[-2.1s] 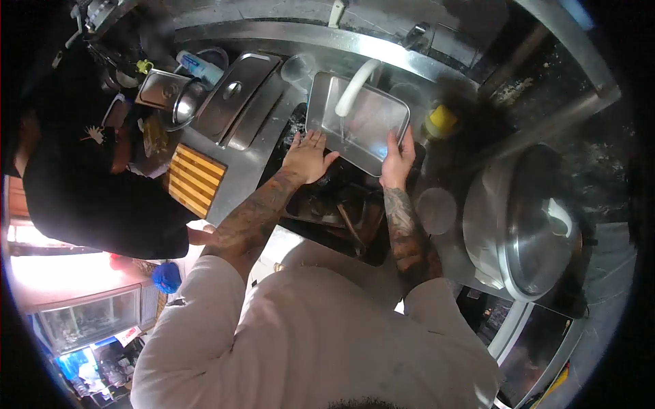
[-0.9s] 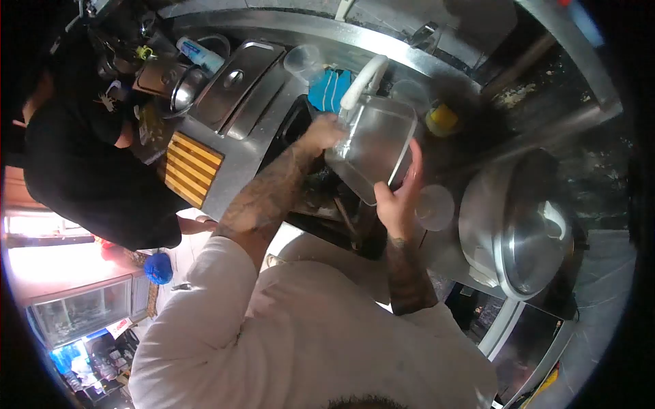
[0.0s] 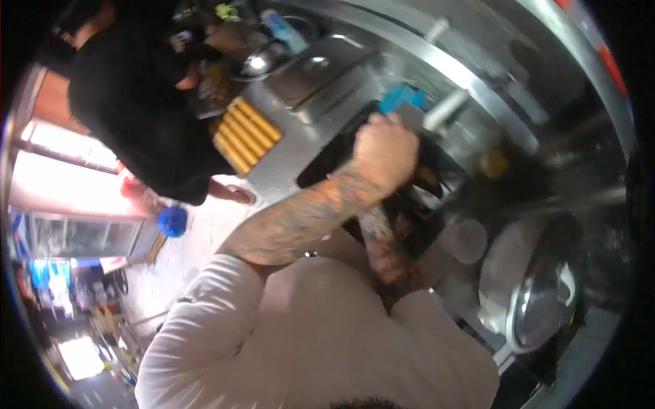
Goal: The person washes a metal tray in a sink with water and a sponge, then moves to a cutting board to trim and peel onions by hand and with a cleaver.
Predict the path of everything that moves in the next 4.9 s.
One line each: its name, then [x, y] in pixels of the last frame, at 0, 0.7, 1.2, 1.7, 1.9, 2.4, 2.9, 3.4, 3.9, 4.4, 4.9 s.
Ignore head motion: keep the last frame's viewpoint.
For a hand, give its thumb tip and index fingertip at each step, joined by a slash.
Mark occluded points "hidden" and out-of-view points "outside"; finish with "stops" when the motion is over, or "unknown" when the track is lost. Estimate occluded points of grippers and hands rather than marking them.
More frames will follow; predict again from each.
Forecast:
empty rectangular steel tray: [394, 138] [282, 180] [206, 330] [236, 398] outside outside outside outside outside outside outside
left hand: [400, 153]/[394, 140] [265, 202]/[258, 167] [212, 352]/[206, 342] [256, 407]/[254, 402] outside outside outside outside outside outside outside
right hand: [364, 157]/[346, 152] [380, 168]/[369, 162] [224, 301]/[230, 285] [225, 351]/[212, 337] [239, 329]/[231, 317] [203, 402]/[199, 403] outside outside outside outside outside

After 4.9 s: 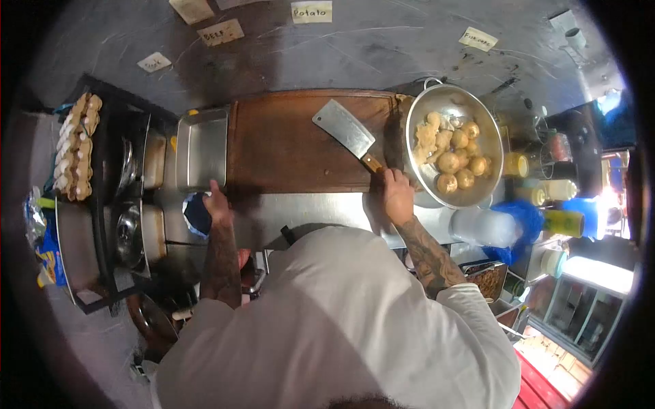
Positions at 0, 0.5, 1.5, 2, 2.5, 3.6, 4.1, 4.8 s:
cleaver with wooden handle: [351, 136] [351, 136] [351, 136] [352, 134] [385, 149] [353, 143] stops
yellow onion: hidden hidden hidden [324, 162] [338, 163] [339, 166] [338, 165] [336, 155]
left hand: [221, 186]/[219, 186] [240, 188]/[230, 185] [328, 200]/[323, 177] [334, 169]/[324, 149] [341, 173]/[338, 148] [341, 176]/[341, 157] [339, 175]/[339, 154] [342, 177]/[338, 161]
right hand: [388, 185]/[388, 175] [383, 185]/[386, 164] [442, 164]/[459, 149] [356, 191]/[361, 167] [384, 191]/[392, 183] [356, 188]/[364, 186] [355, 183]/[362, 182] [357, 181]/[365, 180]

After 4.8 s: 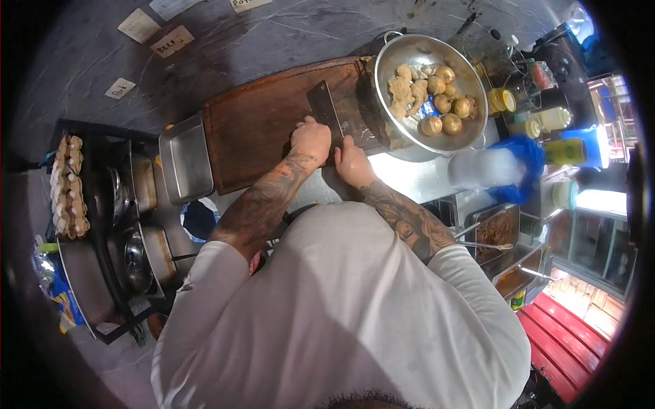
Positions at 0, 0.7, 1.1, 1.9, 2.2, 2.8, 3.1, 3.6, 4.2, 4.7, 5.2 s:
cleaver with wooden handle: [329, 115] [329, 114] [330, 114] [337, 106] [328, 113] [319, 107] [327, 116] [324, 113] [328, 112] [338, 98] [346, 101]
yellow onion: [312, 129] [305, 138] [288, 119] [313, 132] [319, 132] [318, 133] [319, 133] [318, 134] [313, 117] [279, 113] [279, 131]
onion ends and peel scraps: hidden hidden [314, 139] [336, 131] [344, 122] stops
left hand: [324, 149]/[317, 134] [312, 146]/[309, 127] [285, 123]/[291, 112] [320, 142]/[314, 118] [324, 143]/[319, 119] [323, 143]/[318, 120] [322, 142]/[318, 120] [322, 143]/[318, 121] [317, 118]/[309, 105] [261, 120]/[281, 107] [269, 150]/[275, 118]
right hand: [340, 149]/[347, 146] [341, 147]/[349, 144] [341, 147]/[349, 143] [356, 138]/[361, 131] [353, 150]/[356, 143] [339, 142]/[344, 133] [347, 152]/[350, 143] [341, 150]/[346, 139] [343, 144]/[348, 136] [356, 127]/[359, 124] [357, 134]/[356, 119]

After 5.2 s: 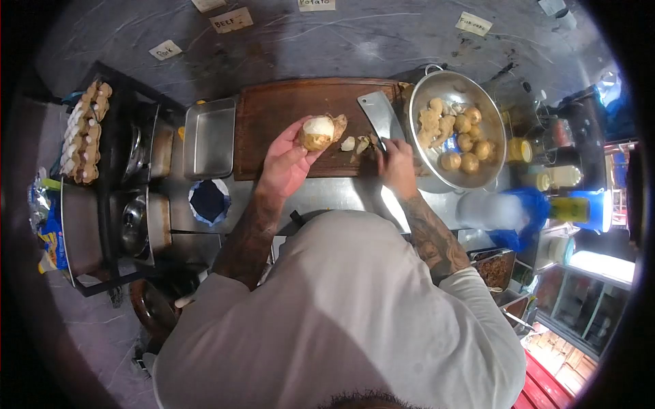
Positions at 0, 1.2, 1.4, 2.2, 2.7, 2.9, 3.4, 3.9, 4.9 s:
cleaver with wooden handle: [379, 120] [388, 133] stops
yellow onion: [318, 132] [315, 163] [316, 164] [322, 157] [340, 165] [346, 167] [347, 165] [345, 167] [330, 139]
onion ends and peel scraps: [356, 145] [352, 146] [350, 145] [531, 218] hidden hidden hidden hidden hidden
stack of translucent plastic containers: [492, 211] [492, 211] [492, 211] [492, 211] [498, 202] [514, 180] [521, 179] stops
blue plastic scrap bag: [523, 219] [523, 219] [523, 219] [523, 219] [523, 219] [523, 219] [522, 214] [487, 212] [467, 209]
left hand: [305, 147]/[316, 119] [317, 171]/[318, 156] [315, 170]/[317, 158] [320, 163]/[323, 153] [339, 173]/[341, 159] [345, 175]/[346, 160] [346, 174]/[348, 159] [341, 174]/[345, 162] [334, 150]/[331, 130]
right hand: [383, 153]/[385, 138] [359, 152]/[359, 148] [351, 149]/[352, 141] [533, 223]/[538, 220] [484, 208]/[492, 215] [498, 193]/[503, 200] [507, 227]/[512, 223] [459, 213]/[458, 212] [448, 247]/[454, 238]

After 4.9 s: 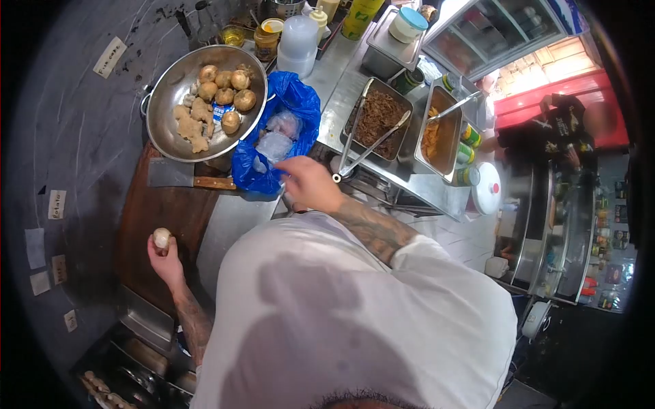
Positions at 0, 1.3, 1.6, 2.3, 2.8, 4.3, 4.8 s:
long metal tongs: [365, 140] [452, 180] [461, 185] [486, 249] [489, 246] [508, 305] [548, 277]
metal serving utensil: [454, 106] [454, 106] [454, 106] [469, 100] [522, 119] hidden hidden
left hand: [172, 239]/[157, 232] [323, 221]/[329, 204] [400, 178]/[401, 166] [458, 113]/[451, 105] [506, 129]/[505, 123] [500, 252]/[499, 250] [518, 231]/[516, 228]
right hand: [293, 179]/[287, 168] [438, 224]/[444, 200] [458, 224]/[461, 205] [466, 276]/[472, 264] [469, 271]/[474, 260] [498, 311]/[498, 309] [541, 288]/[542, 287]

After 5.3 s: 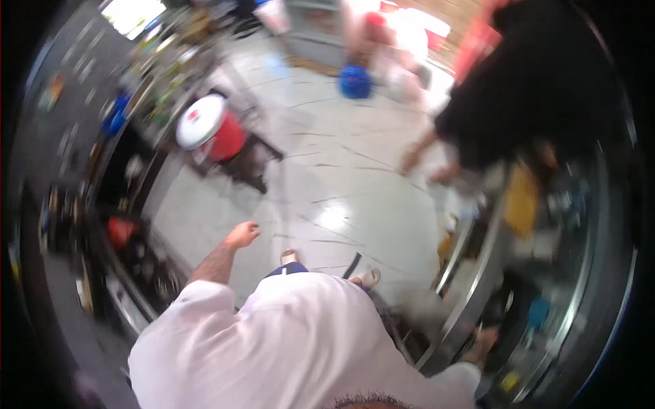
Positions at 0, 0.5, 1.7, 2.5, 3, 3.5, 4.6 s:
left hand: [261, 234]/[259, 227] [212, 276]/[212, 271] [131, 220]/[140, 221] [126, 117]/[130, 118] [135, 110]/[138, 110] [136, 105]/[139, 103] [123, 129]/[125, 130]
right hand: [482, 327]/[498, 324] [390, 247]/[396, 242] [147, 104]/[149, 104] [140, 107]/[143, 102] [138, 111]/[142, 103] [135, 108]/[140, 100] [132, 143]/[135, 141]

